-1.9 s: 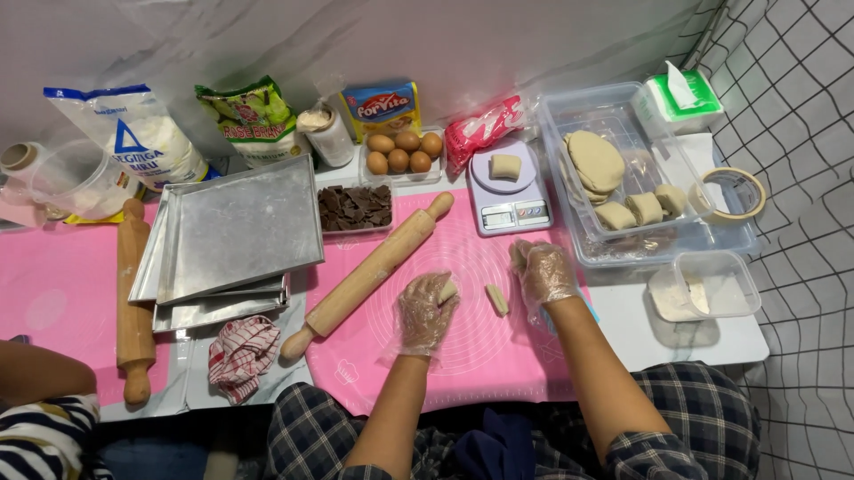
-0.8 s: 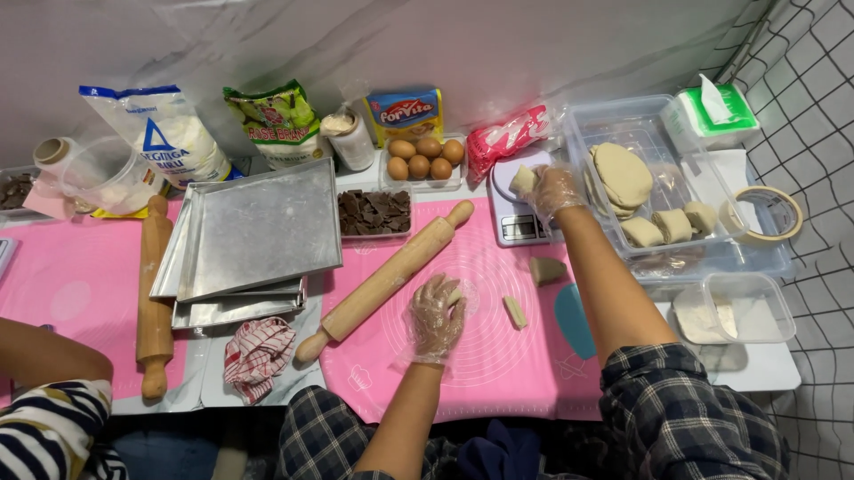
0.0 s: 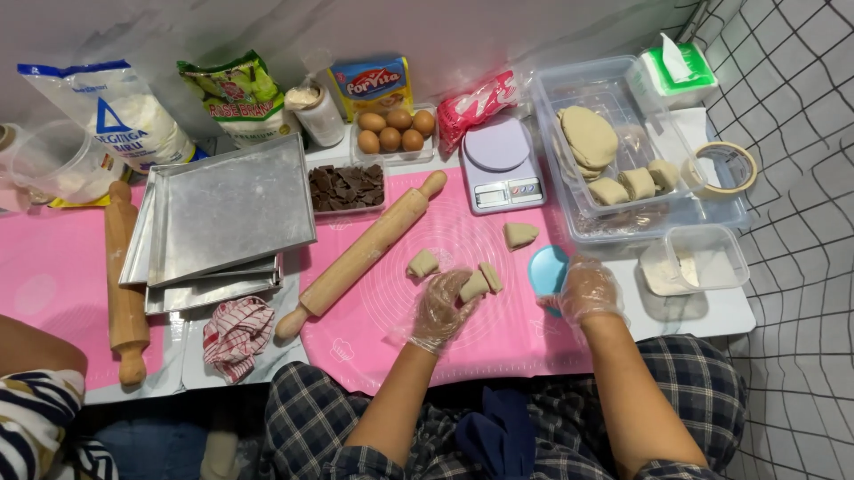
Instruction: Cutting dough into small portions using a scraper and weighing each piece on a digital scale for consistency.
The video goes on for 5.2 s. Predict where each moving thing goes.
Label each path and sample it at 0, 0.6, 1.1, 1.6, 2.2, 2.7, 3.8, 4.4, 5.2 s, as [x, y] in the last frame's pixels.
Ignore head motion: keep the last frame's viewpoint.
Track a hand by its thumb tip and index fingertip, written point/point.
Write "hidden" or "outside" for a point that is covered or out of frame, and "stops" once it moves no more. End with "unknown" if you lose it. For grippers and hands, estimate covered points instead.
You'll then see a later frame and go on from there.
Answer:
blue plastic dough scraper: [548, 276] [485, 268] [476, 266] [466, 269] [498, 262] [555, 279] stops
thick cylindrical dough portion: [474, 285] [467, 289] [468, 290] [464, 292] [460, 288] [468, 286] [498, 143] stops
left hand: [482, 302]/[470, 271] [478, 300]/[479, 280] [471, 302]/[473, 285] [469, 309]/[470, 278] [470, 299]/[459, 273] [477, 299]/[461, 273] [440, 274]/[429, 250] [442, 276]/[432, 251] [447, 275]/[442, 260]
right hand: [537, 302]/[574, 269] [495, 273]/[500, 254] [487, 280]/[490, 261] [476, 281]/[477, 276] [495, 265]/[506, 253] [473, 292]/[483, 270] [523, 204]/[516, 190] [494, 281]/[488, 273] [472, 289]/[474, 278]

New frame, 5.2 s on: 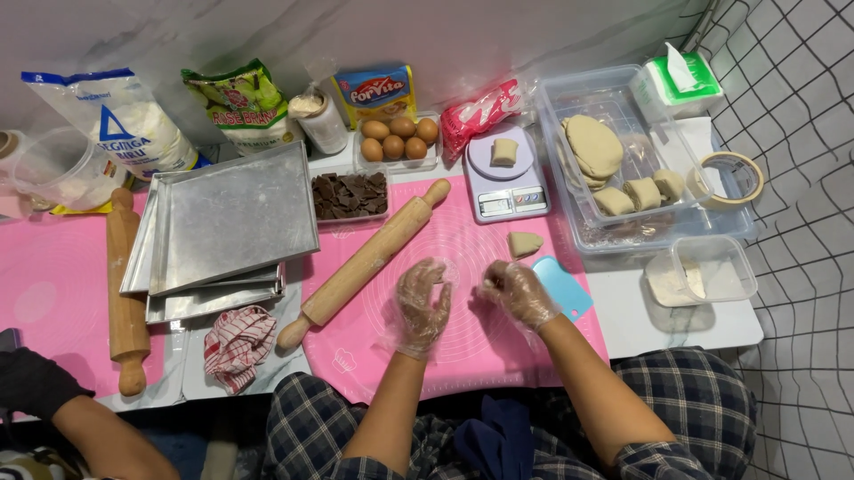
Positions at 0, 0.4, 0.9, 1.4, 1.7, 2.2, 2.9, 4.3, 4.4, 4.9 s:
blue plastic dough scraper: [563, 288] [563, 288] [543, 286] [551, 295] [497, 284] [466, 280] [559, 312] stops
small dough sliver: [486, 287] [469, 280] [478, 293] [478, 288] [474, 290] [464, 289] [479, 288] [501, 147] stops
left hand: [451, 284]/[446, 269] [470, 289]/[460, 278] [479, 299]/[478, 289] [475, 297]/[469, 288] [475, 300]/[470, 289] [465, 302]/[467, 285] [465, 292]/[465, 278] [464, 293]/[466, 287] [465, 292]/[469, 284] [464, 291]/[465, 275]
right hand: [476, 298]/[478, 287] [471, 283]/[473, 272] [540, 308]/[565, 276] [543, 308]/[575, 282] [496, 284]/[509, 265] [474, 287]/[477, 267] [496, 278]/[503, 274] [507, 261]/[515, 233] stops

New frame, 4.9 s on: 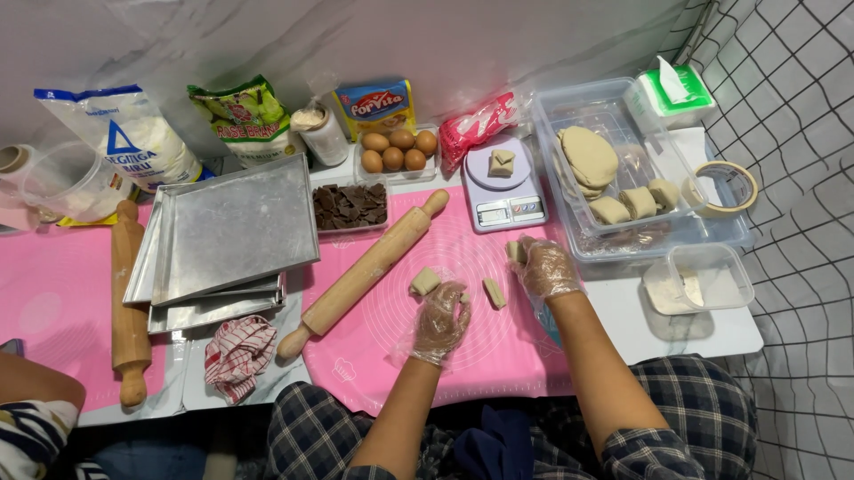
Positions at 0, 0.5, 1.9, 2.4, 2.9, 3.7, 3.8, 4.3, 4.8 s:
thick cylindrical dough portion: [500, 164] [500, 164] [486, 293] [495, 301] [504, 295] [496, 291] stops
left hand: [466, 301]/[466, 285] [463, 305]/[471, 287] [489, 302]/[478, 276] [496, 302]/[494, 289] [491, 302]/[483, 294] [497, 299]/[494, 270] [503, 311]/[494, 271] [506, 317]/[499, 286] [505, 304]/[496, 272]
right hand: [511, 266]/[520, 241] [514, 266]/[519, 238] [498, 293]/[494, 285] [492, 312]/[488, 285] [498, 301]/[494, 277] [506, 291]/[508, 277] [506, 292]/[507, 283] [503, 294]/[514, 265] [488, 309]/[492, 273]

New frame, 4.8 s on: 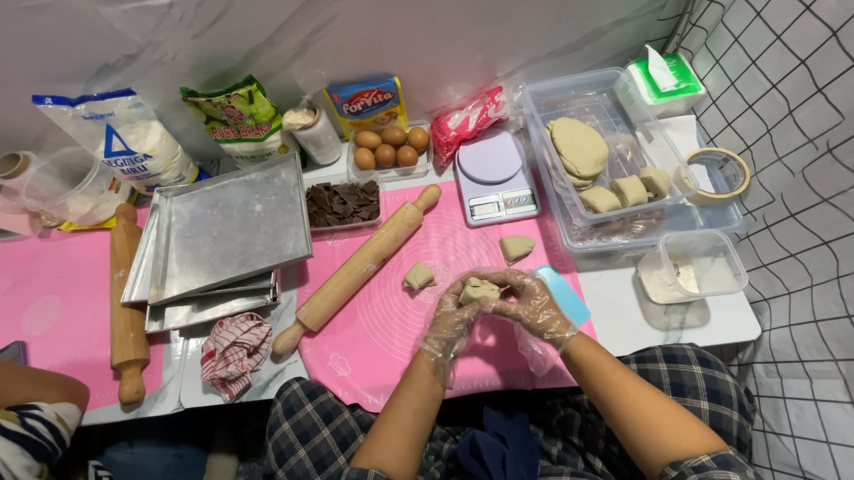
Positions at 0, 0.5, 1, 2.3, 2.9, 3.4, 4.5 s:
thick cylindrical dough portion: [479, 291] [483, 295] [489, 307] [625, 155] stops
stubby rolled dough chunk: [419, 277] [419, 277] [419, 277] hidden [418, 278] [441, 279] [441, 281]
left hand: [490, 302]/[482, 269] [484, 295]/[480, 287] [480, 297]/[477, 293] [431, 282]/[425, 261] [431, 290]/[408, 256] [453, 289]/[441, 260] [433, 296]/[433, 274]
right hand: [473, 307]/[478, 271] [483, 304]/[485, 286] [480, 311]/[479, 292] [634, 151]/[642, 141] [531, 209]/[525, 206] [494, 294]/[495, 282] [487, 266]/[481, 260]

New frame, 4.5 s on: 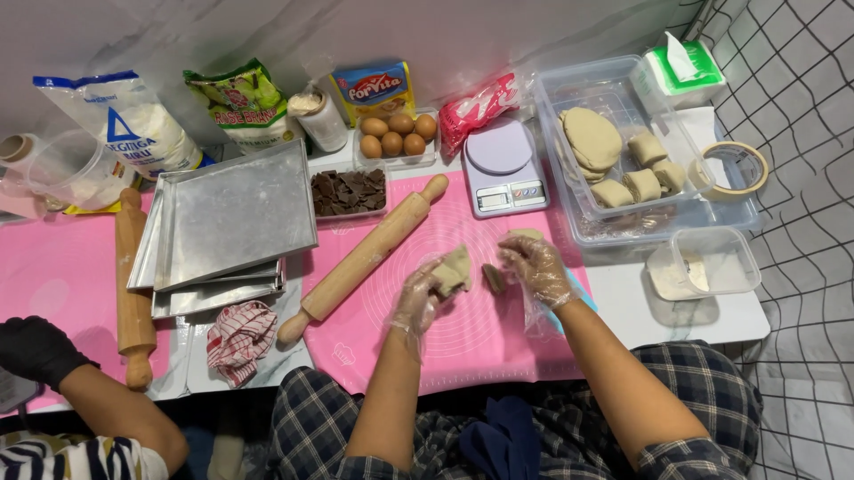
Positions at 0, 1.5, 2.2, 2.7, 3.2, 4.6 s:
stubby rolled dough chunk: [451, 272] [468, 280] [471, 286] [476, 282] [483, 282] [497, 142]
left hand: [443, 287]/[443, 264] [480, 294]/[468, 262] [474, 273]/[465, 268] [469, 270]/[465, 264] [474, 280]/[470, 274] [415, 265]/[416, 258]
right hand: [498, 257]/[493, 251] [473, 284]/[471, 271] [472, 278]/[475, 266] [471, 284]/[479, 271] [472, 289]/[476, 273] [521, 141]/[515, 130]

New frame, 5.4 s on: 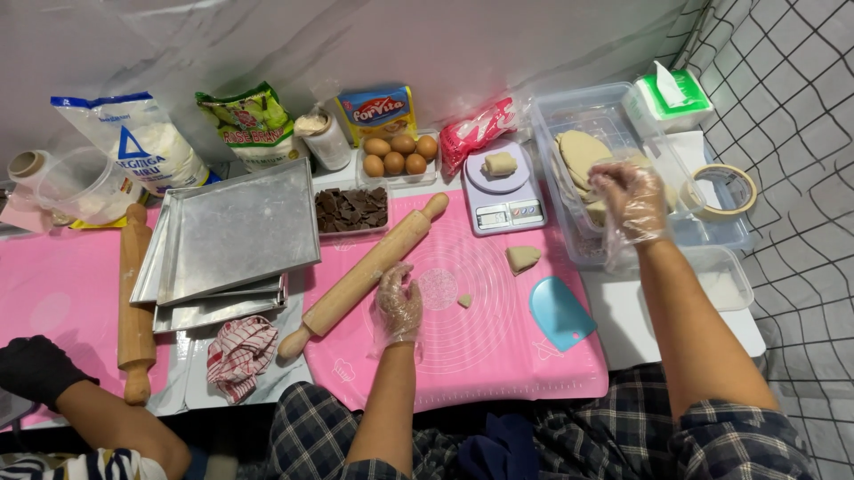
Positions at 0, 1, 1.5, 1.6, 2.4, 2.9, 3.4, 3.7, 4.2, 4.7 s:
blue plastic dough scraper: [560, 313] [560, 313] [550, 306] [548, 306] [542, 301] [480, 283] [462, 280] [445, 285] [520, 295] [540, 306]
stubby rolled dough chunk: [499, 165] [476, 281] [434, 291] [442, 294] [469, 302] [455, 302] [448, 300] [439, 297] [443, 295] [472, 301]
left hand: [415, 282]/[414, 269] [476, 291]/[465, 258] [443, 286]/[437, 277] [447, 287]/[443, 280] [472, 297]/[472, 280] [462, 308]/[459, 291] [455, 305]/[458, 297] [462, 308]/[456, 302] [458, 307]/[445, 278] [484, 306]/[474, 277]
right hand: [594, 176]/[589, 167] [475, 293]/[473, 261] [544, 331]/[573, 295] [544, 333]/[576, 293] [535, 310]/[547, 288] [485, 284]/[488, 264] [462, 291]/[466, 270] [450, 294]/[456, 278] [517, 286]/[525, 262] [464, 315]/[474, 278]

